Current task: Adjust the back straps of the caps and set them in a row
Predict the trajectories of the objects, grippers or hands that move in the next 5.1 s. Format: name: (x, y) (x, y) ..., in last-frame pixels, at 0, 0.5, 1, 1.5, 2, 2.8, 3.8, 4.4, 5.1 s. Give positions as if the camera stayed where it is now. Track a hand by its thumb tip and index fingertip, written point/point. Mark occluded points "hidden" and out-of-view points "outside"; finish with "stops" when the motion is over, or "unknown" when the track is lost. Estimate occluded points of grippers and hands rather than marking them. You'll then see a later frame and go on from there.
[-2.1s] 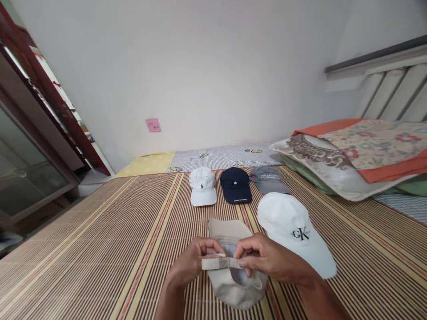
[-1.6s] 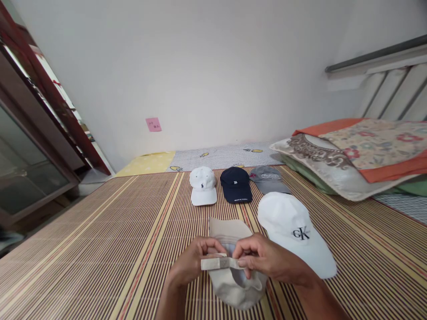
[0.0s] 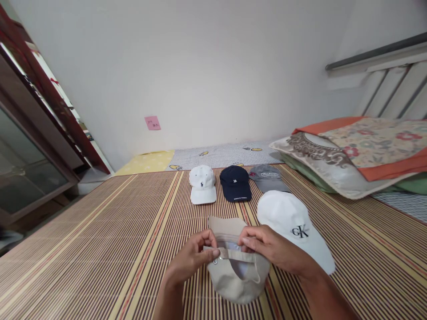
left hand: (222, 251)/(214, 252) (223, 253)/(213, 253) (224, 253)/(219, 248) (225, 255)/(220, 247) (223, 249)/(220, 244) (217, 258)/(216, 245) (200, 240)/(207, 229) (213, 243)/(218, 241) (202, 229)/(203, 233)
right hand: (239, 239)/(240, 250) (251, 256)/(248, 257) (249, 255)/(247, 256) (249, 255)/(246, 256) (249, 255)/(247, 257) (246, 256)/(247, 257) (255, 231)/(251, 233) (261, 245)/(256, 246) (257, 238)/(256, 245)

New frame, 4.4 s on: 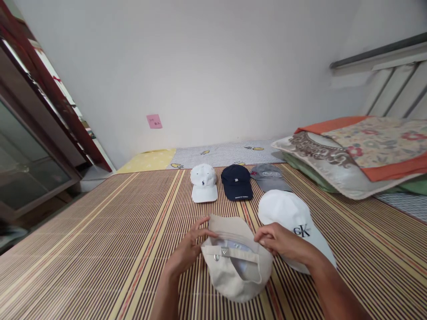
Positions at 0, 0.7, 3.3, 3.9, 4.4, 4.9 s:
beige baseball cap: (236, 261) (240, 256) (243, 266) stops
left hand: (214, 241)/(219, 239) (204, 228)/(204, 231) (202, 231)/(210, 233) (199, 231)/(220, 227) (198, 236)/(219, 236) (204, 235)/(217, 231)
right hand: (262, 244)/(257, 245) (258, 237)/(257, 244) (273, 246)/(247, 238) unknown

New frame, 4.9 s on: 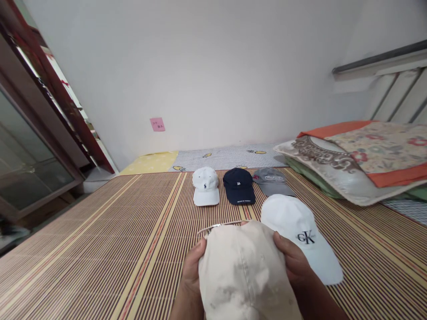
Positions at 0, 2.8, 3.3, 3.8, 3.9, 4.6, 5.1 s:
beige baseball cap: (245, 274) (239, 274) (232, 269) (232, 266) (231, 265) (231, 264) (231, 261)
left hand: (206, 239)/(220, 235) (201, 234)/(212, 231) (199, 228)/(210, 225) (205, 225)/(213, 223) (205, 225)/(213, 223) (202, 224)/(211, 222) (201, 224)/(207, 223)
right hand: (271, 229)/(246, 230) (267, 231)/(256, 239) unknown

